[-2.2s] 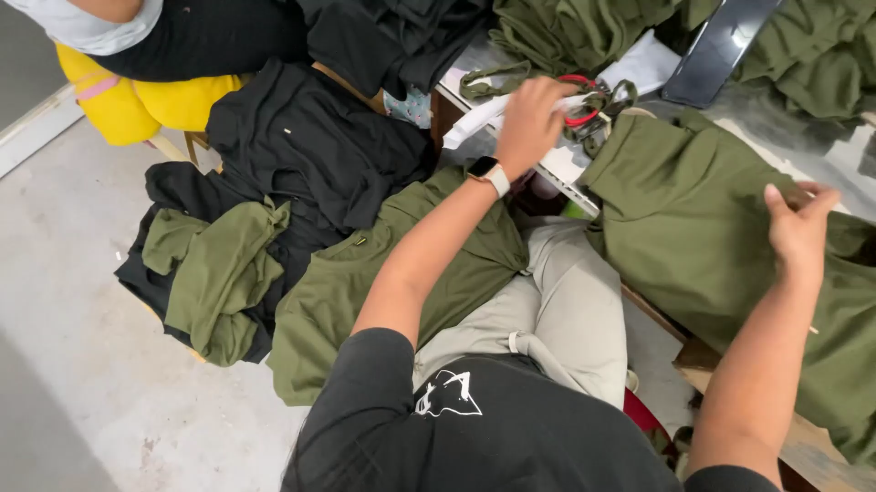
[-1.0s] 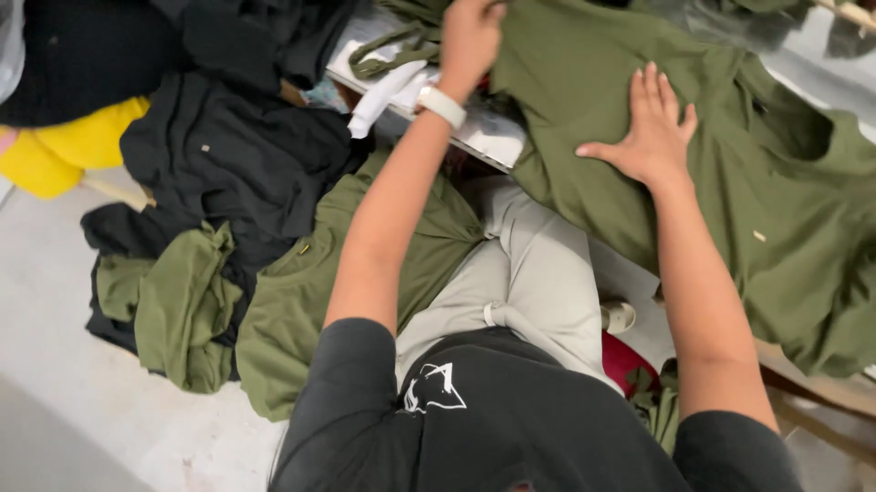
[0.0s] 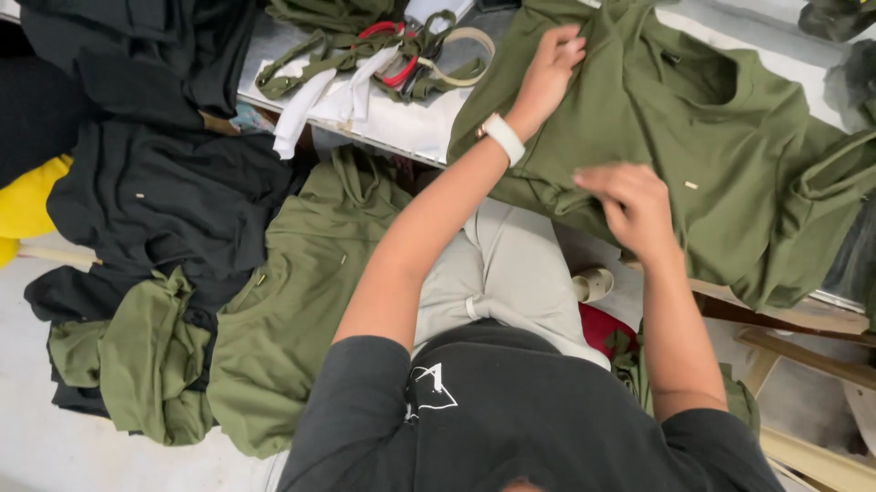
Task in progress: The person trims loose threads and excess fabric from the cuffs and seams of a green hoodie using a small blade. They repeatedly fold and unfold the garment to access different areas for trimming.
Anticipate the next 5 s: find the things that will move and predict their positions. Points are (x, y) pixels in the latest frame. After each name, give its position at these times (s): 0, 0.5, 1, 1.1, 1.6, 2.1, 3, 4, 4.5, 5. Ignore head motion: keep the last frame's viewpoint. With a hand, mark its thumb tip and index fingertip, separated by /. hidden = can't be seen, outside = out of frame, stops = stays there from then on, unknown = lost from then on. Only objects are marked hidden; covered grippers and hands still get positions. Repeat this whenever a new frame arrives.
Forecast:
olive green shirt: (657, 144) (649, 157) (649, 157) (649, 157) (649, 157) (649, 157) (648, 163) stops
left hand: (576, 43)/(579, 29) (549, 86)/(565, 85) (540, 130)/(555, 134) (528, 119)/(549, 125) (475, 119)/(500, 118) (500, 140)/(511, 136) (504, 167)/(519, 165) (452, 148)/(472, 154) (435, 153)/(453, 124) (477, 169)/(497, 138)
right hand: (604, 182)/(576, 183) (625, 200)/(655, 183) (734, 301)/(726, 298) (827, 331)/(815, 327) (549, 182)/(559, 155) (581, 208)/(600, 160) (546, 197)/(563, 169) (607, 180)/(594, 209) (625, 189)/(594, 152) (539, 245)/(522, 244)

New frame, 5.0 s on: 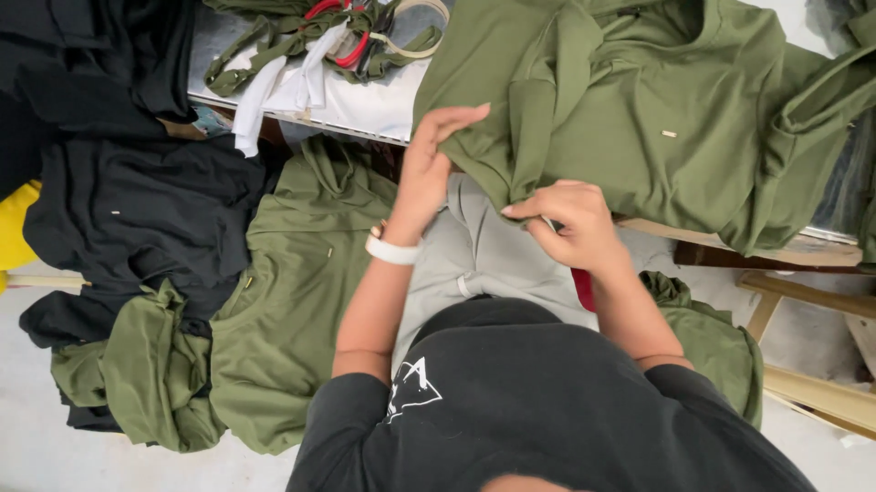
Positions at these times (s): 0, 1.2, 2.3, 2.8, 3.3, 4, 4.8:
olive green shirt: (630, 116) (621, 107) (600, 101) (596, 104) (611, 100) (609, 97) (630, 104)
left hand: (452, 141)/(468, 105) (690, 16)/outside (594, 96)/(532, 31) (544, 91)/(540, 56) (537, 94)/(539, 103) (560, 167)/(562, 158) (455, 87)/(483, 69)
right hand: (526, 214)/(507, 215) outside (661, 140)/(704, 72) (674, 88)/(669, 69) (562, 194)/(566, 170) (625, 163)/(621, 168) (609, 182)/(603, 188)

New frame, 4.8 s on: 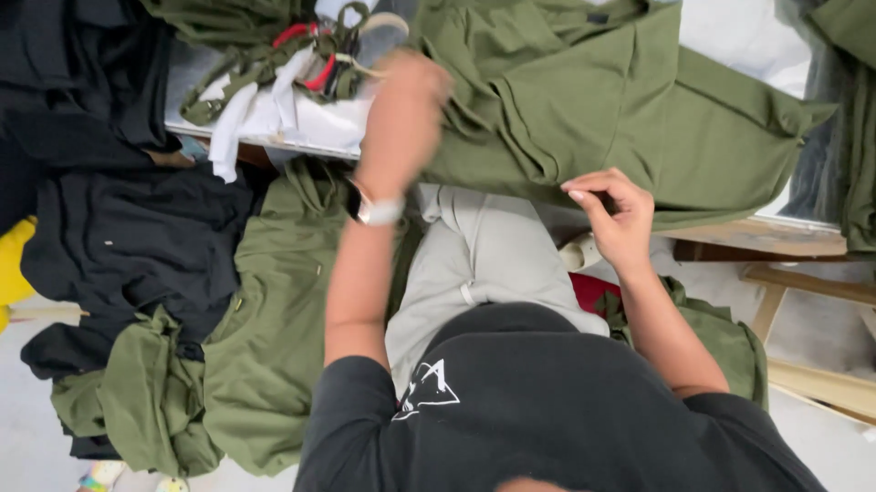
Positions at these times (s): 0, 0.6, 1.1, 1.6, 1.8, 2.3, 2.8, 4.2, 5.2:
olive green shirt: (589, 109) (575, 115) (570, 122) (573, 123) (573, 123) (578, 113) stops
small metal thread snips: (345, 41) (456, 126) (542, 193) (470, 160) (474, 162) (524, 178) (553, 165) (530, 161) (510, 147)
left hand: (418, 104)/(443, 84) (325, 60)/(313, 24) (541, 203)/(529, 178) (473, 168)/(472, 156) (483, 167)/(489, 161) (560, 180)/(535, 171) (598, 191)/(555, 159) (556, 156)/(553, 146) (526, 147)/(537, 138)
right hand: (576, 187)/(570, 193) (576, 192)/(575, 204) (565, 202)/(564, 203) (653, 246)/(675, 256) (587, 205)/(592, 192) (600, 170)/(615, 176) (596, 180)/(606, 189) (629, 180)/(621, 185) (675, 161)/(639, 158)

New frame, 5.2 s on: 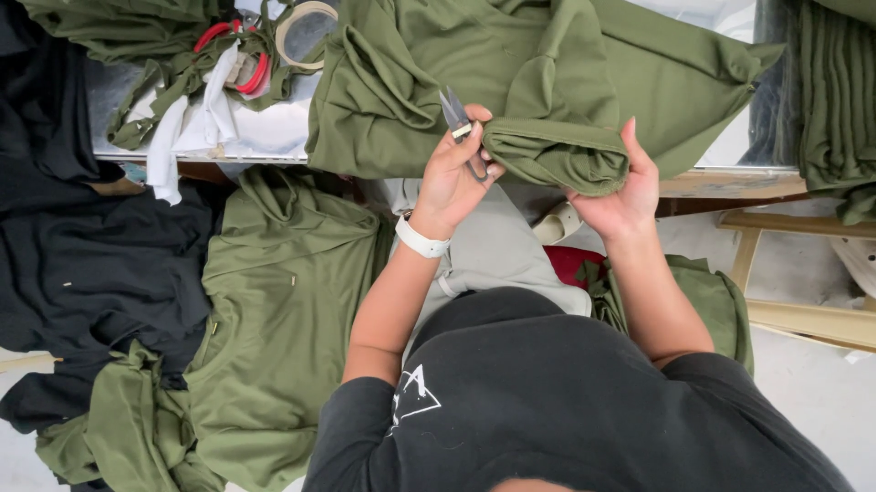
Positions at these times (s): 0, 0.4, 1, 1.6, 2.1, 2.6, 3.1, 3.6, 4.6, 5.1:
small metal thread snips: (461, 131) (491, 152) (559, 191) (511, 176) (558, 180) (563, 182) (554, 176) (564, 182) (237, 86) (237, 86)
left hand: (478, 129)/(488, 118) (504, 140)/(513, 130) (563, 188)/(565, 177) (536, 187)/(523, 158) (564, 190)/(538, 181) (570, 190)/(541, 183) (556, 182)/(534, 184) (562, 171)/(565, 175) (397, 146)/(416, 103) (521, 196)/(514, 181)
right hand: (630, 123)/(594, 125) (633, 126)/(586, 118) (629, 138)/(595, 122) (627, 125)/(581, 114) (623, 126)/(581, 126) (623, 125)/(582, 129) (623, 124)/(584, 132) (624, 124)/(586, 134) (610, 138)/(600, 146) (687, 133)/(675, 97)

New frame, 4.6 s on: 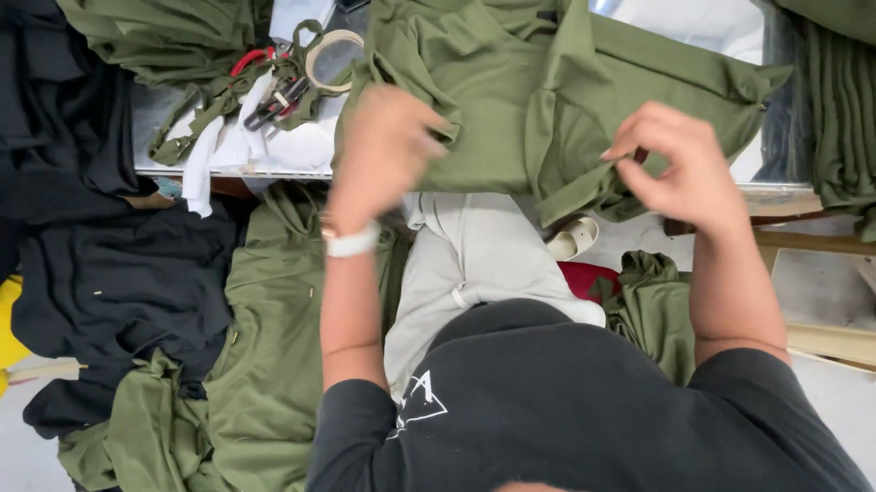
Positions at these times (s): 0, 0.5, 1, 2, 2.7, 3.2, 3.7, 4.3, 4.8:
olive green shirt: (547, 102) (549, 107) (557, 107) hidden (576, 167) (584, 110) (567, 97) stops
left hand: (421, 159)/(440, 119) (541, 208)/(534, 193) (542, 211)/(537, 174) unknown
right hand: (628, 153)/(619, 160) (705, 149)/(692, 114) (705, 135)/(710, 151) unknown

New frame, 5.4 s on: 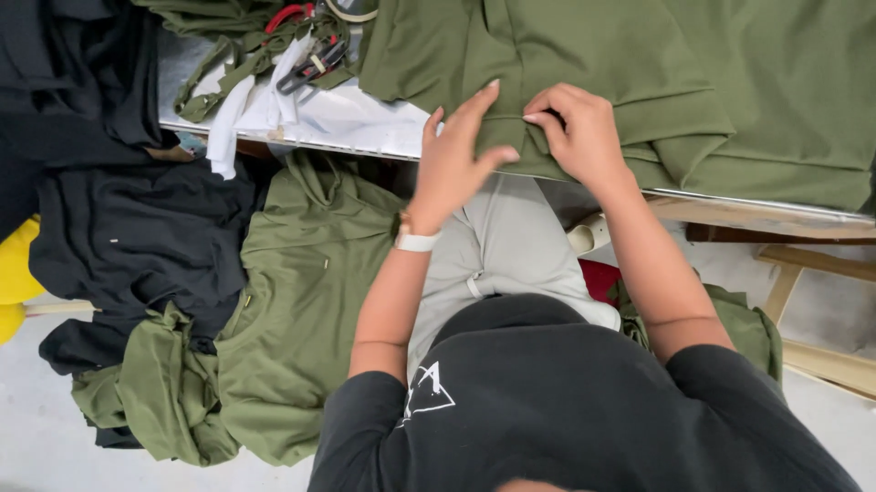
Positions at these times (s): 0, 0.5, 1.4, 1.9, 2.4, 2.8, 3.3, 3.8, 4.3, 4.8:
small metal thread snips: (311, 67) (382, 79) (506, 101) (469, 113) (474, 99) (490, 122) (482, 109) (482, 109) (481, 110) (481, 102)
left hand: (501, 145)/(486, 87) (294, 73)/(310, 61) (512, 118)/(487, 106) (485, 121)/(467, 117) (472, 110)/(467, 107) (497, 132)/(484, 123) (486, 114)/(478, 119) (486, 114)/(476, 118) (487, 115)/(478, 110) (503, 125)/(481, 96)
right hand: (535, 112)/(530, 119) (544, 105)/(537, 111) (569, 87)/(562, 98) (564, 108)/(569, 110) (519, 120)/(516, 101) (540, 107)/(535, 114) (574, 108)/(569, 134) (543, 97)/(546, 106) (539, 114)/(530, 121) (561, 111)/(567, 91)

